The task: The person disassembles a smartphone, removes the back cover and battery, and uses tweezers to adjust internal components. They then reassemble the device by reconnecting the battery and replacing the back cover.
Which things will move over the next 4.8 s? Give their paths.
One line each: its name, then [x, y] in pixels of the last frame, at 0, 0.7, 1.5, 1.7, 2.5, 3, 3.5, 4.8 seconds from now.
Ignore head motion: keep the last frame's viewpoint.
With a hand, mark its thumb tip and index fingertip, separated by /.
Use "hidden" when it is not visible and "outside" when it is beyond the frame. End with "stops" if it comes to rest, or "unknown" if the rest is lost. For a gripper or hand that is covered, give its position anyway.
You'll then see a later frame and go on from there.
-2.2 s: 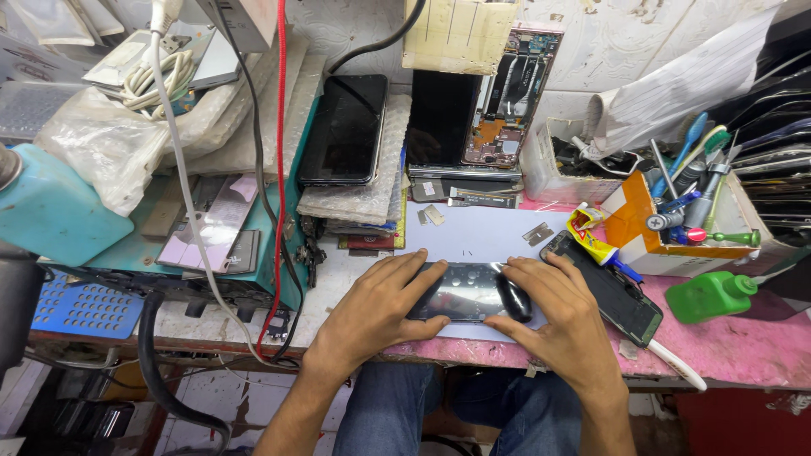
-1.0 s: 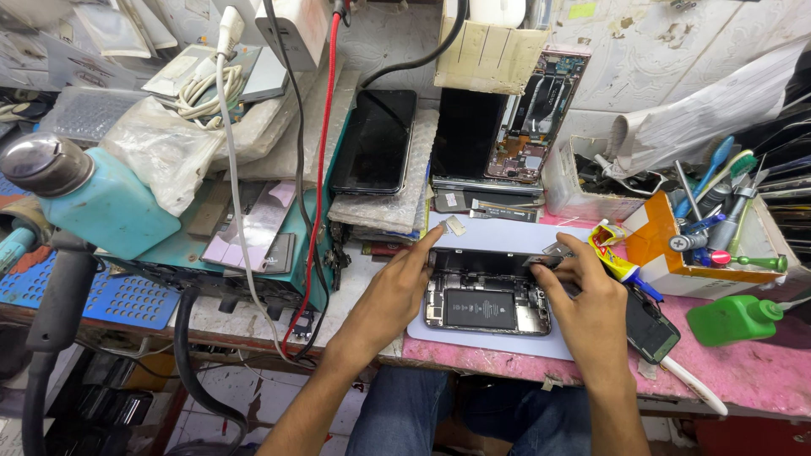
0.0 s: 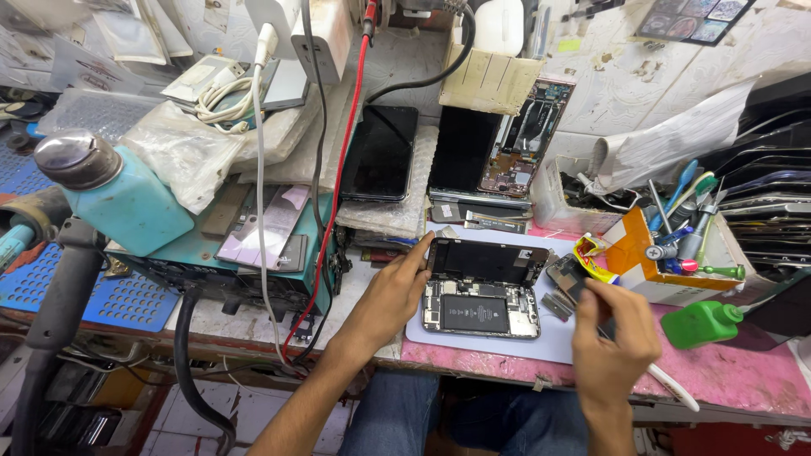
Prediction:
shiny metal shield plate: hidden hidden hidden hidden [517, 296] [536, 313] [556, 330] [556, 330]
left hand: [428, 273]/[429, 230] [428, 272]/[430, 229] [427, 272]/[428, 229] [426, 273]/[429, 228] [427, 271]/[430, 228] [428, 271]/[432, 227] [428, 273]/[427, 244] [428, 272]/[429, 248]
right hand: [588, 292]/[596, 281] [576, 319]/[582, 309] [577, 317]/[580, 306] [554, 311]/[560, 282] [526, 297]/[527, 283] [547, 335]/[552, 317] [647, 269]/[686, 237] [740, 201]/[729, 182]

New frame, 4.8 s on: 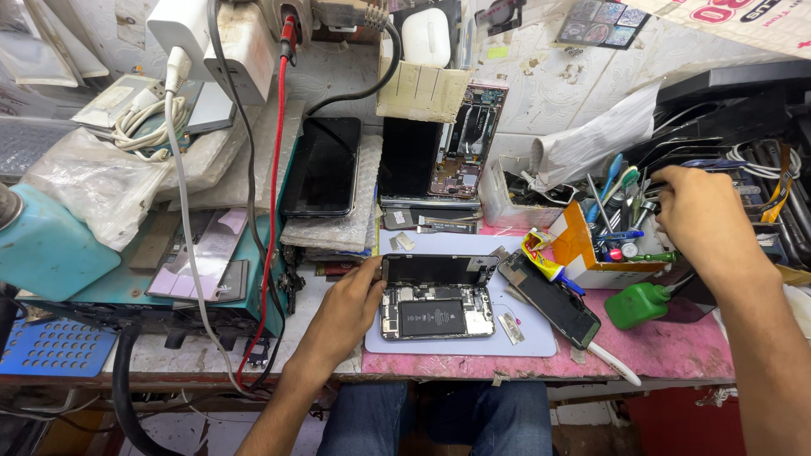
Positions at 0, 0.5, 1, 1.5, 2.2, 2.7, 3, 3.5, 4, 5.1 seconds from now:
thin metal pry tool: hidden hidden hidden [619, 224] [692, 322] [537, 351] [543, 356] [498, 395] [501, 401] [515, 393]
right hand: [663, 191]/[653, 173] [662, 189]/[649, 180] [627, 238]/[631, 227] [613, 228]/[616, 218] [645, 295]/[675, 287] [494, 322]/[496, 307] [497, 325]/[498, 308] [480, 341]/[469, 325] [484, 342]/[471, 324] [491, 331]/[490, 323]

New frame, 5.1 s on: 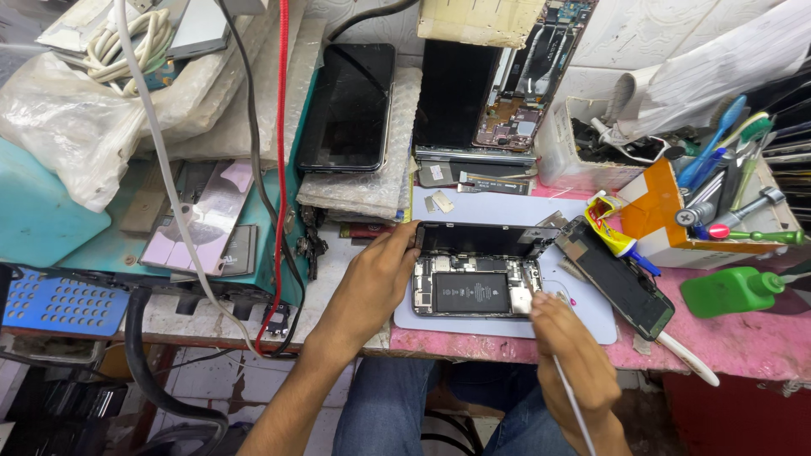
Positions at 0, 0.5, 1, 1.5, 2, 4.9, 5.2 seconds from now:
smartphone with hinged-open screen: [476, 276] [483, 278] [476, 268] [425, 245] hidden [466, 282] [470, 288]
thin metal pry tool: [569, 393] [771, 202] hidden hidden hidden hidden hidden
long steel tweezers: hidden hidden hidden hidden hidden [275, 426] [484, 336]
left hand: [415, 255]/[416, 224] [419, 252]/[420, 220] [412, 252]/[415, 221] [418, 261]/[425, 228] [328, 324]/[313, 300] [243, 435]/[210, 425] [490, 338]/[485, 323]
right hand: [543, 316]/[543, 307] [741, 199]/[763, 199] [502, 273]/[529, 226] unknown

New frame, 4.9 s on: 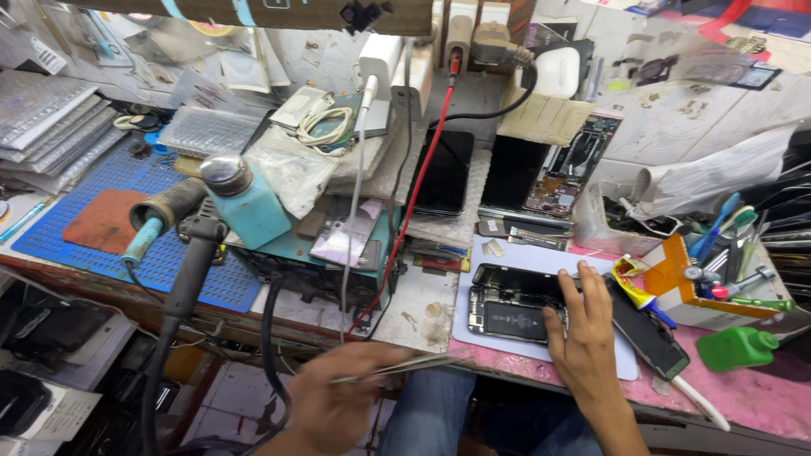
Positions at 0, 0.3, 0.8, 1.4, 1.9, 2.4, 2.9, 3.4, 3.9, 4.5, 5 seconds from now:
smartphone with hinged-open screen: [517, 309] [524, 310] [542, 312] [534, 316] [533, 313] [529, 308] stops
long steel tweezers: [395, 369] [536, 336] [577, 312] [653, 315] [684, 342] [627, 361] [615, 353] [602, 351] stops
left hand: [373, 372]/[357, 359] [540, 340]/[537, 325] [548, 311]/[546, 289] [483, 294]/[497, 267] [483, 292]/[499, 261] [478, 297]/[493, 249] [472, 295]/[494, 246] [478, 285]/[490, 246] stops
right hand: [543, 308]/[562, 273] [575, 331]/[567, 290] [558, 319]/[556, 306] [646, 325]/[595, 318] [659, 340]/[622, 319] [587, 328]/[590, 320] [587, 328]/[588, 312] [577, 329]/[582, 316] [576, 336]/[576, 324] [578, 329]/[582, 320] [573, 327]/[577, 320]

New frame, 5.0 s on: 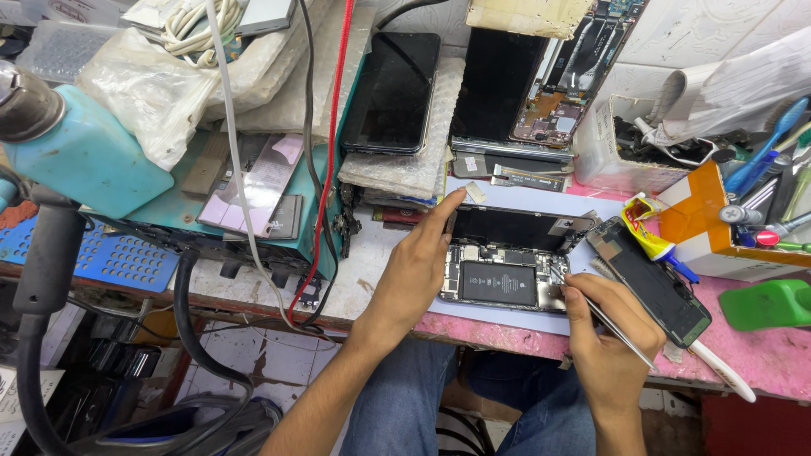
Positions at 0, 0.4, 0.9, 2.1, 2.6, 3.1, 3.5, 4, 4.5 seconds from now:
long steel tweezers: [608, 323] [654, 361] [674, 357] [644, 429] [684, 405] [642, 406] [643, 400] [630, 364] [652, 363]
left hand: [447, 238]/[459, 189] [456, 241]/[459, 231] [447, 307]/[463, 276] [564, 410]/[553, 389] [427, 317]/[413, 294] [457, 312]/[461, 252] [462, 299]/[465, 253] [469, 249]/[457, 236] [468, 236]/[455, 219]
right hand: [570, 287]/[575, 278] [638, 326]/[622, 314] [663, 339]/[640, 317] [647, 424]/[604, 389] [688, 404]/[656, 376] [638, 406]/[629, 385] [640, 396]/[628, 378] [594, 331]/[618, 319] [608, 331]/[631, 323]

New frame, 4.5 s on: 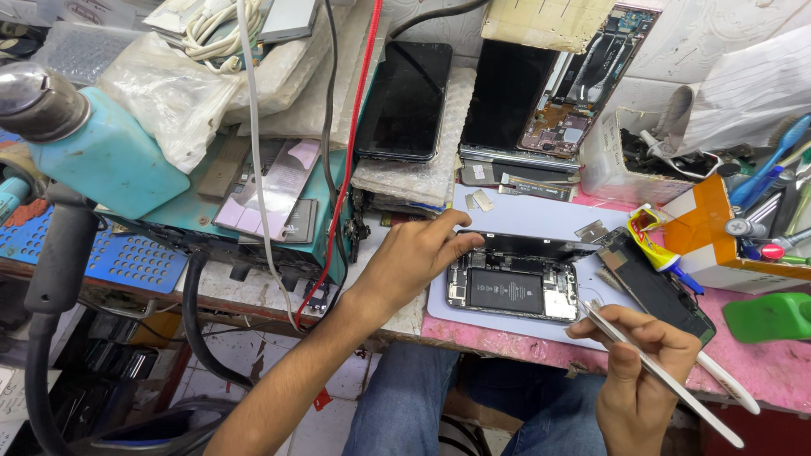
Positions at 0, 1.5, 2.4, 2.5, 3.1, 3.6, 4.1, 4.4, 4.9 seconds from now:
long steel tweezers: [659, 374] [592, 325] [586, 340] [589, 339] [577, 346] [571, 350] [581, 349] [594, 332] [593, 332]
left hand: [477, 244]/[464, 227] [466, 244]/[467, 197] stops
right hand: [616, 341]/[638, 333] [565, 302]/[581, 297] [559, 305]/[563, 291] [560, 304]/[564, 290] [555, 307]/[559, 291] [551, 309]/[554, 293] [556, 307]/[558, 290] [562, 301]/[564, 286] [562, 301]/[564, 286]

